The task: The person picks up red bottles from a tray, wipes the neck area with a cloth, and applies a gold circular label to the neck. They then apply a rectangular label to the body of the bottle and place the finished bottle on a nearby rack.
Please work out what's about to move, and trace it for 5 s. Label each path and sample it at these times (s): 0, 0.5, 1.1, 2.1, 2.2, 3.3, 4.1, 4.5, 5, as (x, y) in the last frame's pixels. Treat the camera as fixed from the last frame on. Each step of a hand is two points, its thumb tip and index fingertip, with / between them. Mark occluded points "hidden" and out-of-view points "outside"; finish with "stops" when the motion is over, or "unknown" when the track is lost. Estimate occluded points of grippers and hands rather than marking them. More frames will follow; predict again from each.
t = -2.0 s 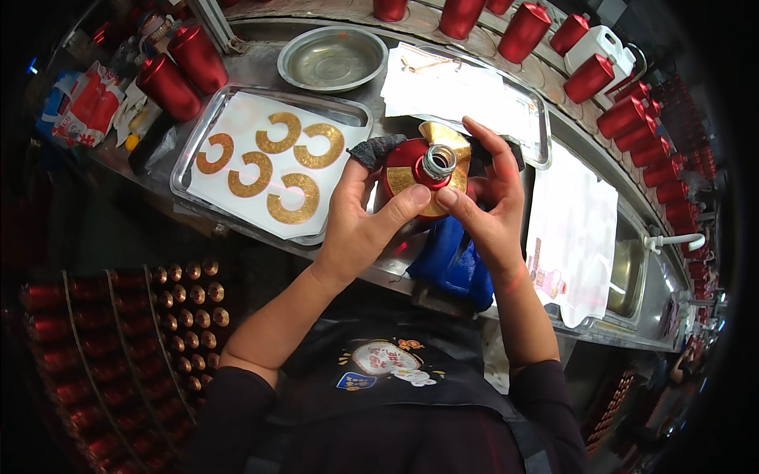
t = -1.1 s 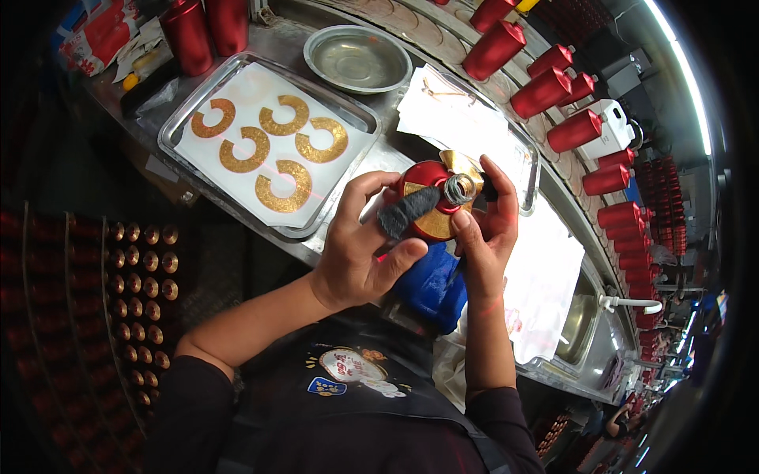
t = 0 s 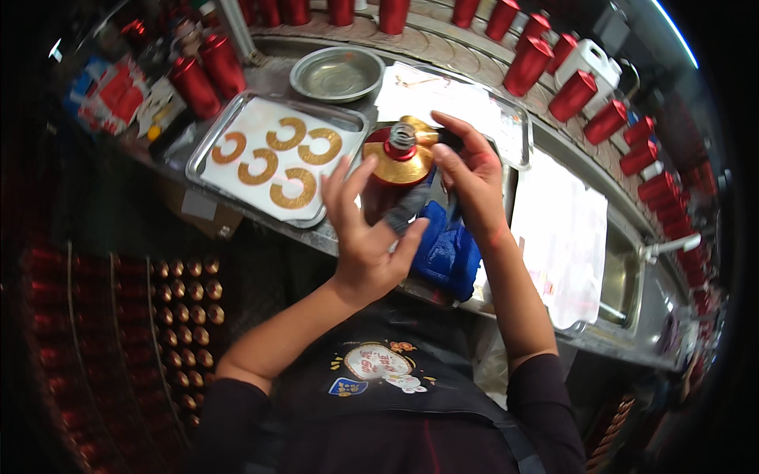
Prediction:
gold ring label: (397, 169) (389, 172) (392, 184) (398, 187) (401, 188) (403, 184) (408, 184) stops
left hand: (425, 215)/(410, 195) (404, 202)/(392, 127) (389, 178)/(392, 134) (401, 176)/(403, 141) (402, 177)/(402, 142) (407, 181)/(402, 138) stops
right hand: (436, 146)/(435, 113) (421, 159)/(432, 112) (407, 172)/(435, 120) (420, 170)/(420, 158) (418, 159)/(419, 154) (423, 163)/(418, 154) (432, 176)/(420, 163) (425, 176)/(423, 159) (427, 171)/(435, 168)

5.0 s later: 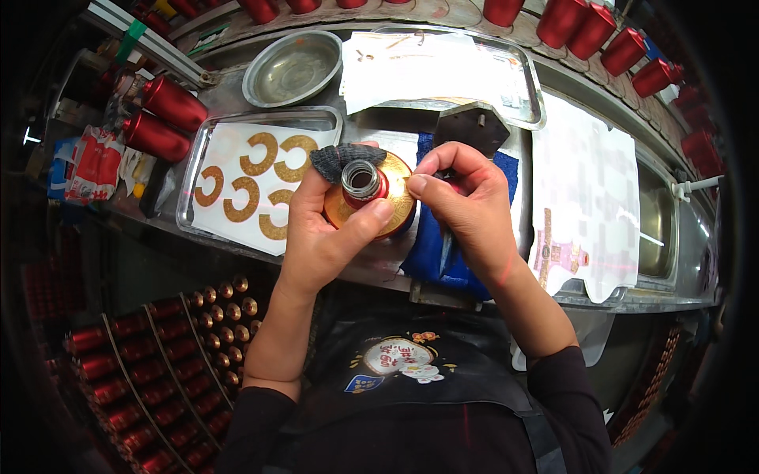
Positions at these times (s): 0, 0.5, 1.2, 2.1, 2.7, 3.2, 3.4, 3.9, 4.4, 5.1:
gold ring label: (389, 199) (391, 199) (391, 201) (372, 207) (374, 215) (378, 215) (381, 211) (387, 206) (379, 208) (379, 209)
dark blue scraper card: (447, 245) (448, 242) (452, 237) (442, 215) (451, 189) (404, 222) (404, 228) (386, 238) (384, 222) (373, 230)
left hand: (386, 206)/(369, 147) (384, 208)/(372, 149) (384, 207)/(372, 149) (389, 202)/(375, 157) (395, 236)/(372, 151) (395, 235)/(372, 154) (402, 227)/(365, 160) (418, 218)/(357, 171) (399, 224)/(361, 163) (419, 221)/(354, 169)
right hand: (409, 182)/(420, 174) (414, 171)/(419, 171) (401, 167)/(416, 164) (431, 197)/(441, 168) (442, 191)/(444, 173) (423, 263)/(408, 254) (417, 259)/(395, 249) (414, 258)/(386, 252) (408, 242)/(385, 241) (398, 259)/(370, 262)

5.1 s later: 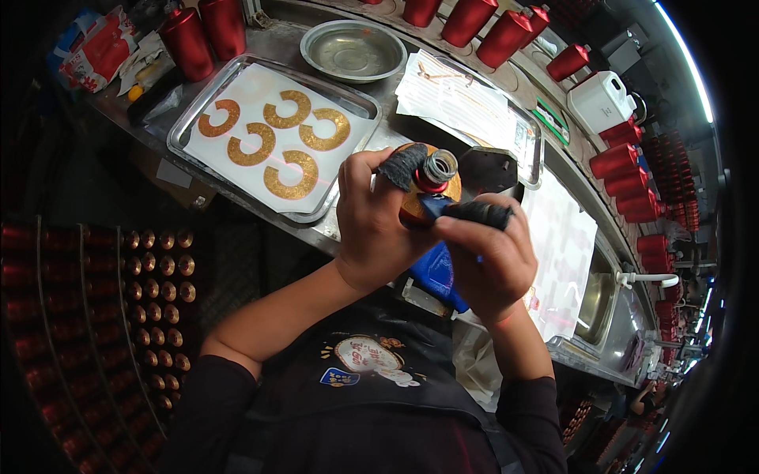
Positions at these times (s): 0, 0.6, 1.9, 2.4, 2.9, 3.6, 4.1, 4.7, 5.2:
red bottle: (426, 186) (432, 199) (416, 191) (403, 189) (403, 205) (405, 202) (406, 205) (413, 209) (415, 195)
gold ring label: (420, 199) (426, 211) (408, 204) (399, 203) (396, 225) (399, 223) (401, 227) (412, 232) (415, 212)
dark blue scraper card: (439, 209) (445, 218) (441, 220) (440, 239) (460, 184) (455, 180) (451, 166) (443, 122) (483, 183)
left hand: (446, 222)/(419, 157) (437, 231)/(436, 164) (430, 236)/(411, 161) (422, 228)/(394, 161) (398, 258)/(415, 159) (399, 253)/(409, 165) (406, 264)/(410, 158) (406, 266)/(420, 167) (420, 247)/(409, 162)
right hand: (442, 242)/(438, 232) (449, 235)/(455, 224) (439, 236)/(450, 224) (442, 261)/(445, 247) (453, 175)/(462, 164) (449, 170)/(456, 159) (444, 160)/(452, 148) (425, 138)/(426, 125) (470, 187)/(475, 170)

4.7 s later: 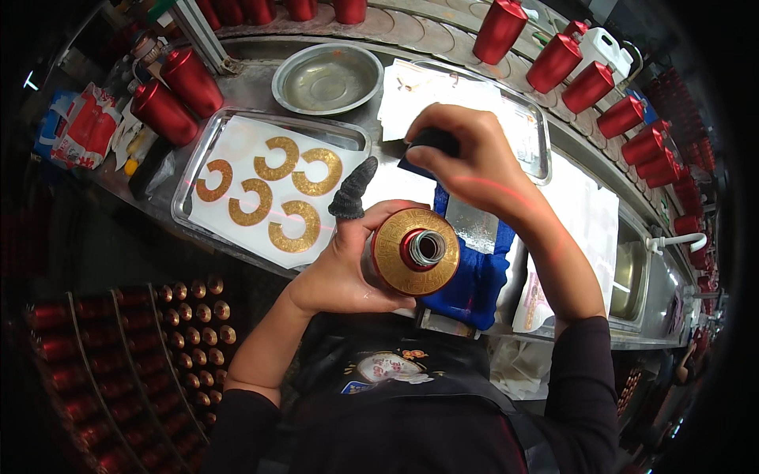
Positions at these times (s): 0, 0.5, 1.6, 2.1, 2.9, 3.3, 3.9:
red bottle: (413, 250) (412, 235) (405, 226) (406, 224) (407, 223) (403, 219) (410, 206)
gold ring label: (415, 274) (416, 252) (406, 234) (404, 233) (406, 232) (406, 226) (413, 214)
dark blue scraper card: (425, 156) (479, 214) (486, 282) (462, 258) (462, 254) (486, 256) (418, 265)
left hand: (414, 308)/(413, 204) (428, 282)/(399, 205) (434, 255)/(384, 201) (425, 260)/(386, 195) (424, 261)/(387, 194) (418, 270)/(372, 189) (422, 260)/(386, 190)
right hand: (408, 179)/(407, 163) (466, 218)/(468, 202) (498, 258)/(483, 248) (431, 253)/(443, 211) (430, 250)/(446, 210) (512, 209)/(497, 194) (430, 294)/(416, 292)

